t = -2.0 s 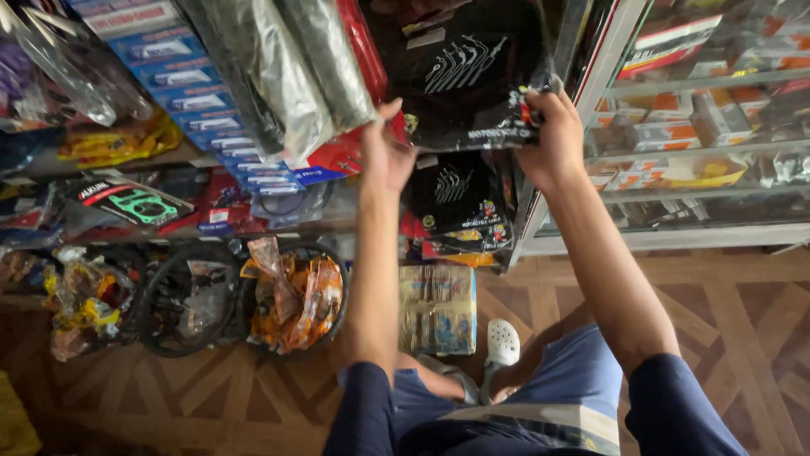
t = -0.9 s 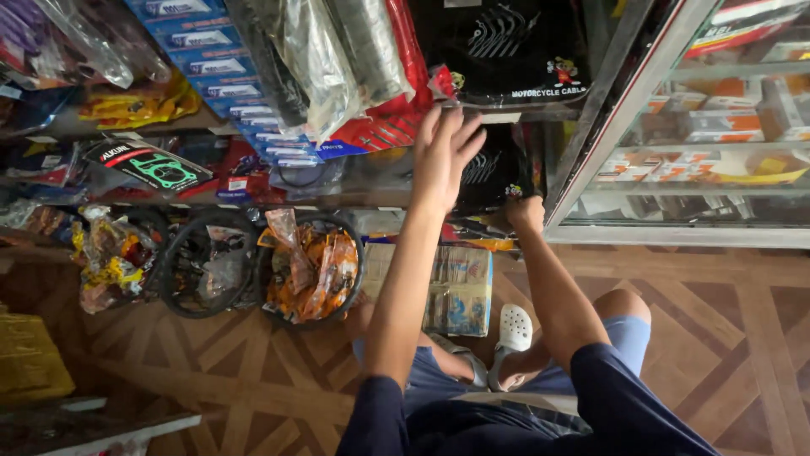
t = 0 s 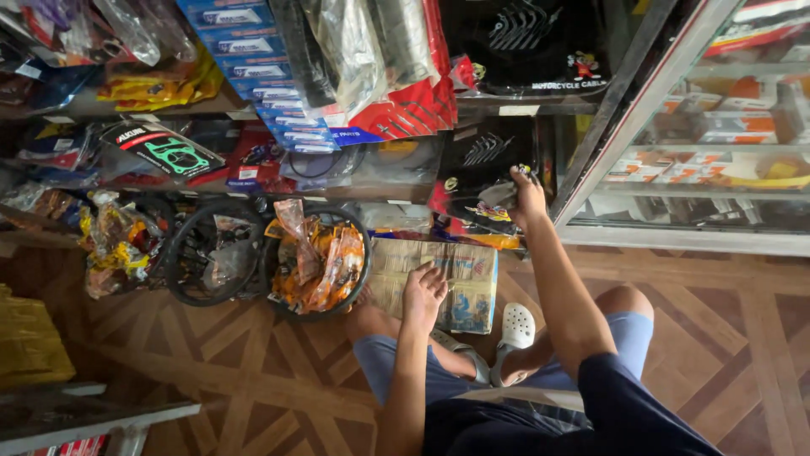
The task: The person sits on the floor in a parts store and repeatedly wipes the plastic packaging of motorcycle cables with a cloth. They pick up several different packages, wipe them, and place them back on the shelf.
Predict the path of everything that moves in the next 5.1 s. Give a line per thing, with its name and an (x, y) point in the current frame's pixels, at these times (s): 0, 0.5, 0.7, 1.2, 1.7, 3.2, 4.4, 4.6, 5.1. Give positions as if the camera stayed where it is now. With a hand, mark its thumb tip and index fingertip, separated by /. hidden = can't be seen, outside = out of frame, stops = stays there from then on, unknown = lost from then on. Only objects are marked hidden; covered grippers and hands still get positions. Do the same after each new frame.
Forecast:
black GRS motorcycle cable package: (487, 158) (496, 257) (499, 267) (504, 273) (518, 260) (503, 243) (518, 245) (515, 249) (538, 256)
grey wiping cloth: (500, 196) (534, 312) (551, 317) (565, 292) (518, 291) (565, 247) (540, 290) (586, 254) (564, 266)
left hand: (424, 265)/(430, 261) (451, 261)/(452, 253) (458, 280)/(454, 268) (475, 294)/(469, 287) (481, 293)/(466, 280) (471, 298)/(466, 288) (478, 297)/(476, 284) (491, 310)/(482, 294) (508, 319)/(503, 301)
right hand: (516, 170)/(518, 171) (542, 278)/(542, 276) (575, 281)/(559, 289) (584, 309)/(570, 304) (504, 343)/(502, 308) (528, 299)/(539, 255) (511, 348)/(520, 300) (557, 300)/(568, 253) (539, 329)/(549, 273)

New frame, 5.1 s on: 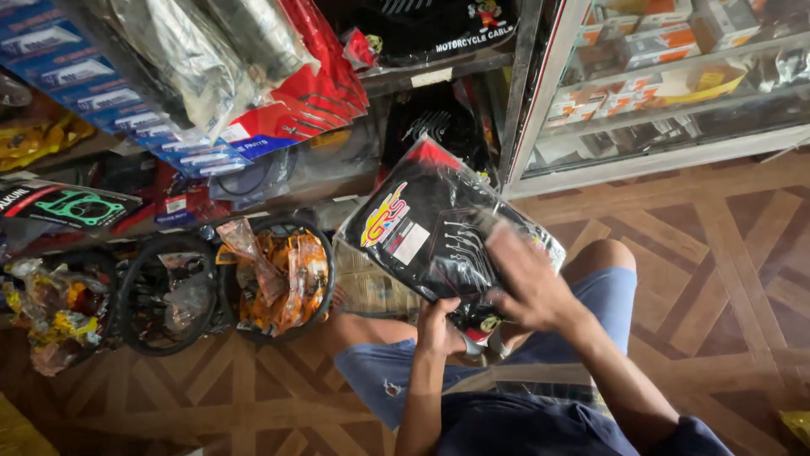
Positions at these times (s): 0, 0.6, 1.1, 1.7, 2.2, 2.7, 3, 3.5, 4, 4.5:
black GRS motorcycle cable package: (449, 241) (458, 226) (451, 227) (467, 233) (479, 228) (437, 222) (464, 248) (442, 255) (463, 272) (456, 272)
grey wiping cloth: (501, 231) (469, 241) (477, 239) (447, 234) (419, 218) (481, 228) (488, 195) (464, 255) (430, 227) (479, 209)
left hand: (462, 294)/(455, 276) (454, 282)/(445, 270) (449, 286)/(449, 273) (434, 273)/(451, 271) (409, 282)/(450, 265) (448, 266)/(436, 255) (480, 286)/(467, 280) (443, 280)/(440, 277) (454, 273)/(457, 270) (447, 310)/(442, 294)
right hand: (490, 298)/(489, 241) (482, 287)/(476, 239) (486, 287)/(485, 235) (448, 314)/(439, 256) (421, 308)/(415, 242) (483, 264)/(490, 217) (477, 227)/(481, 185) (462, 307)/(457, 256) (429, 286)/(420, 234) (464, 228)/(470, 189)

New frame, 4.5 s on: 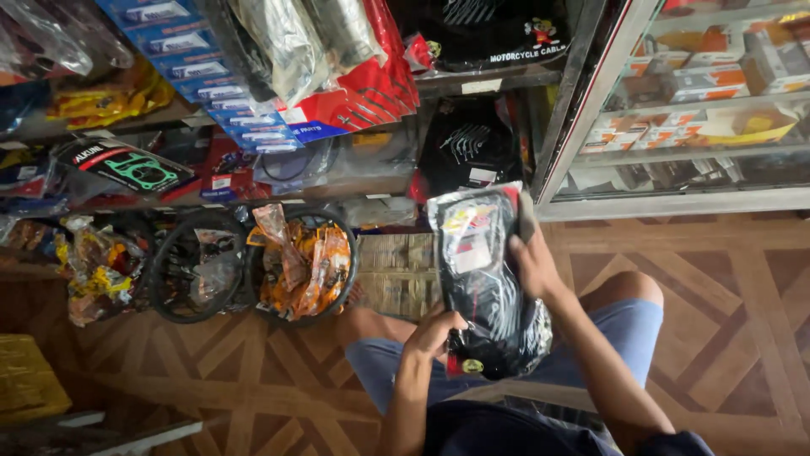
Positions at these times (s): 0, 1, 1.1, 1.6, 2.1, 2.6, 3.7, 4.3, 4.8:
black GRS motorcycle cable package: (489, 281) (501, 294) (500, 290) (499, 266) (468, 244) (482, 250) (447, 232) (442, 234) (449, 238)
grey wiping cloth: (523, 222) (463, 223) (457, 217) (475, 270) (546, 242) (559, 303) (555, 225) (512, 285) (566, 220)
left hand: (475, 316)/(471, 302) (476, 325)/(475, 315) (475, 323)/(475, 312) (425, 272)/(449, 261) (471, 287)/(457, 274) (463, 286)/(490, 265) (457, 273)/(463, 262) (449, 280)/(454, 259) (477, 304)/(477, 279)
right hand: (506, 238)/(516, 202) (458, 264)/(459, 207) (456, 275)/(448, 218) (443, 342)/(443, 289) (531, 261)/(541, 235) (561, 260)/(555, 250) (540, 260)/(526, 240) (481, 352)/(499, 295) (512, 256)/(525, 209)

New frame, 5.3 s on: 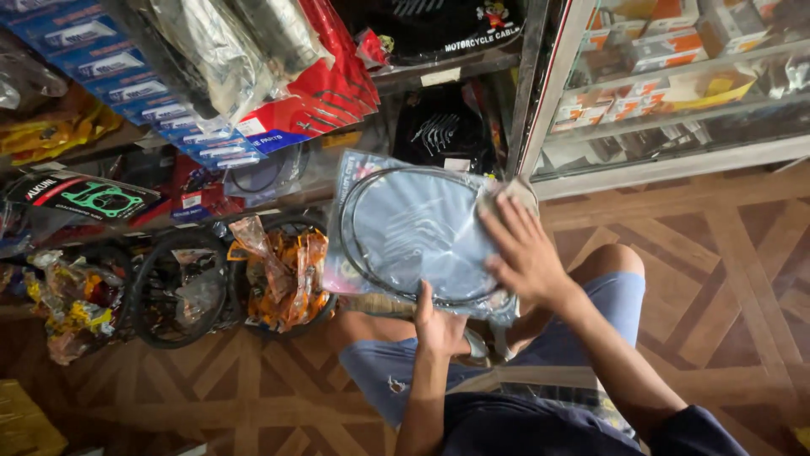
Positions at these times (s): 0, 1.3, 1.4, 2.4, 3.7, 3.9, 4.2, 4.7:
black GRS motorcycle cable package: (420, 236) (440, 242) (444, 240) (453, 241) (440, 240) (466, 258) (456, 256) (475, 276)
grey wiping cloth: (511, 203) (489, 251) (500, 238) (475, 223) (481, 213) (466, 203) (447, 269) (456, 197)
left hand: (423, 276)/(444, 262) (421, 278)/(457, 274) (423, 278)/(458, 273) (434, 275)/(470, 268) (470, 293)/(463, 297) (481, 308)/(472, 297) (462, 312)/(467, 305) (469, 324)/(475, 320)
right hand: (485, 262)/(481, 213) (458, 332)/(441, 281) (467, 313)/(453, 265) (466, 264)/(469, 214) (472, 256)/(469, 213) (460, 247)/(453, 199) (458, 315)/(439, 272) (459, 229)/(453, 182)

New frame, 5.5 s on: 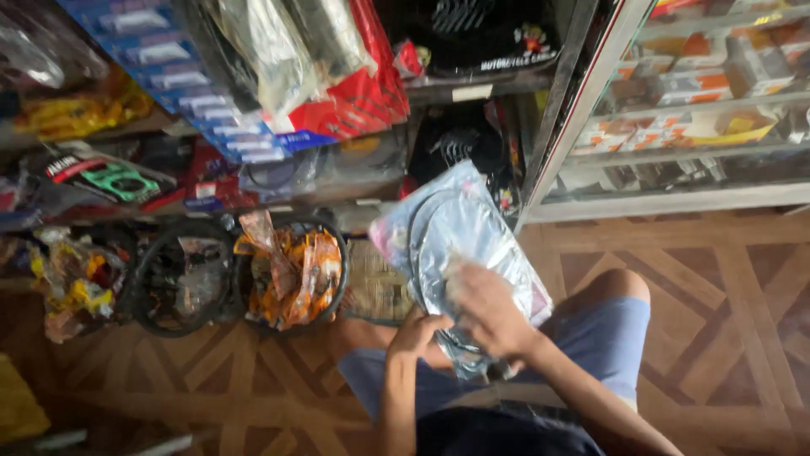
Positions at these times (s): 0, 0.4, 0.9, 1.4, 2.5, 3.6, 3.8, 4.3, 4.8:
black GRS motorcycle cable package: (462, 260) (516, 278) (493, 263) (504, 241) (499, 142) (480, 55) (467, 9) outside outside
grey wiping cloth: (458, 276) hidden hidden hidden hidden hidden (532, 124) (515, 95) (508, 74)
left hand: (450, 322)/(452, 301) (458, 300)/(502, 273) (465, 285)/(491, 273) (435, 275)/(426, 250) (415, 152)/(402, 118) (389, 90)/(380, 54) (357, 62)/(363, 45) (400, 60)/(390, 57) (413, 43)/(404, 45)
right hand: (470, 327)/(450, 288) (582, 242)/(568, 238) (563, 266)/(565, 254) (572, 284)/(567, 272) (582, 216)/(579, 199) (569, 109)/(569, 86) (556, 37)/(554, 26) outside/(532, 27) (540, 1)/(529, 8)

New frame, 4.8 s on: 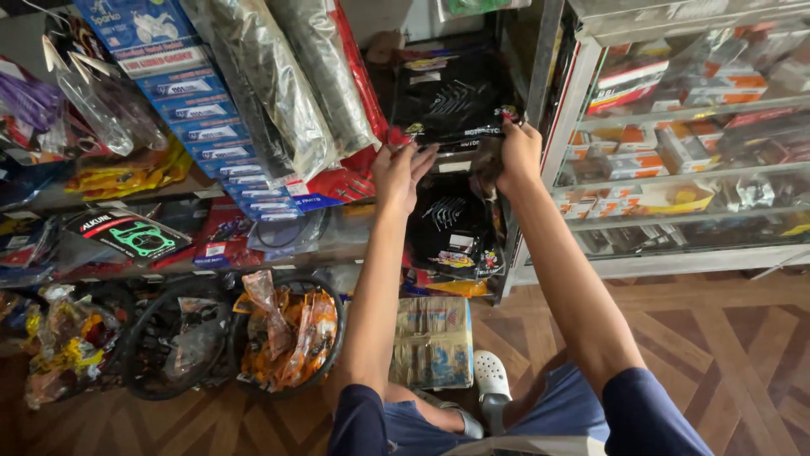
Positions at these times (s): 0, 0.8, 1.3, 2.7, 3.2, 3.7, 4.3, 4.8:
black GRS motorcycle cable package: (448, 223) (448, 223) (448, 223) (402, 187) (373, 185) (450, 273) (480, 248) (474, 245)
grey wiping cloth: (487, 167) (485, 179) (488, 247) (473, 263) (490, 296) (532, 292) (496, 300) (500, 319)
left hand: (413, 142)/(407, 143) (418, 147)/(411, 149) (438, 151)/(436, 159) (423, 377)/(431, 376) (382, 332)/(401, 333) (429, 322)/(429, 314) (456, 326)/(458, 318) (451, 324)/(467, 318)
right hand: (507, 118)/(500, 123) (495, 137)/(485, 152) (470, 258)/(491, 261) (472, 241)/(465, 245) (480, 263)/(477, 253) (527, 277)/(519, 280) (492, 335)/(481, 294) (480, 382)/(486, 329)

